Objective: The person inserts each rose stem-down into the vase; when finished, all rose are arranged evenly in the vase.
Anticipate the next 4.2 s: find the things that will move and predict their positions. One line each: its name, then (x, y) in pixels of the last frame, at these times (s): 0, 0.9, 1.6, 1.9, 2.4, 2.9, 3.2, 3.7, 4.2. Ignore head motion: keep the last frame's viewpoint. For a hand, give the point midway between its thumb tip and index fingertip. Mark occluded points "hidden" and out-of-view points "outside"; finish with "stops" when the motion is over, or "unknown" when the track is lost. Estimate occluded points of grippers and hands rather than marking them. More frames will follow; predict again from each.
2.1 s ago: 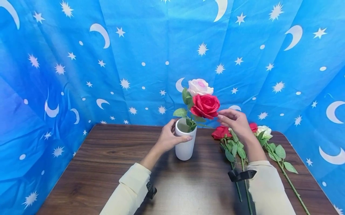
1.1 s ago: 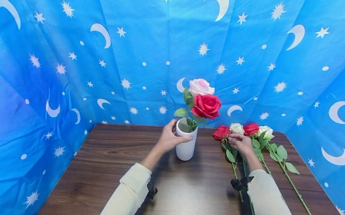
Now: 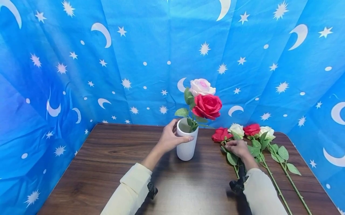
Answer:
red rose: (222, 136) (226, 133) (232, 122) (233, 115) (236, 103) (239, 90) (242, 82) (251, 60) (264, 51)
right hand: (229, 145) (228, 144) (229, 132) (230, 126) (231, 116) (230, 106) (231, 99) (230, 75) (238, 63)

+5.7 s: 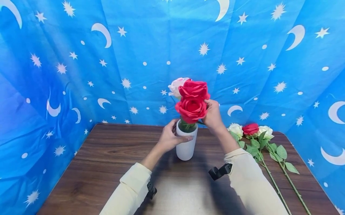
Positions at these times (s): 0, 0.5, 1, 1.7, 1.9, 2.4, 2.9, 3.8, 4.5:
red rose: (191, 110) (198, 109) (205, 107) stops

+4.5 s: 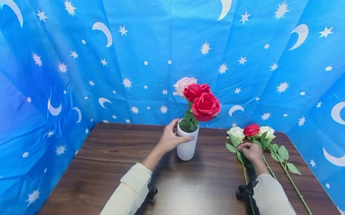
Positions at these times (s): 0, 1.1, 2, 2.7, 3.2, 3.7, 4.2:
white rose: (236, 134) (242, 133) (237, 124) (242, 102) (251, 91) (270, 71) (295, 40)
right hand: (242, 148) (243, 147) (236, 138) (237, 120) (240, 110) (247, 92) (253, 67)

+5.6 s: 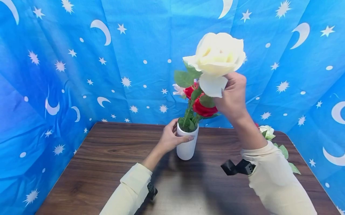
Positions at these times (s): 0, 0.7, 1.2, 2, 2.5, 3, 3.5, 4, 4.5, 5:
white rose: (218, 56) (189, 75) (176, 86) (180, 89) (177, 89) (175, 89) (176, 92) stops
right hand: (205, 74) (191, 90) (182, 98) (183, 107) (181, 106) (182, 109) (185, 113) (194, 121) (211, 124) (235, 121)

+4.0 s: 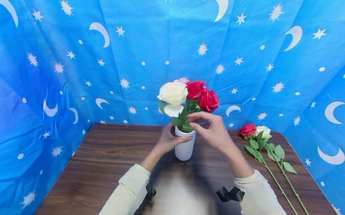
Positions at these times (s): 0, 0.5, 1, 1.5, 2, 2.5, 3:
right hand: (191, 121) (208, 124) (231, 121) (253, 124) (260, 132) (264, 139) (262, 143)

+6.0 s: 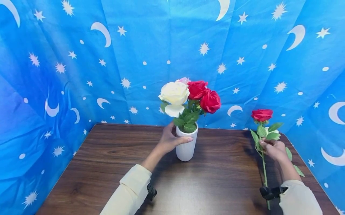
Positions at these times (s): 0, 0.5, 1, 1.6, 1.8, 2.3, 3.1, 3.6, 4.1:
red rose: (262, 115) (271, 104) (273, 93) (283, 75) (290, 66) (305, 49) (321, 17) (299, 26) (247, 53)
right hand: (264, 141) (262, 131) (260, 120) (259, 107) (260, 102) (257, 89) (248, 67) (232, 71) (211, 87)

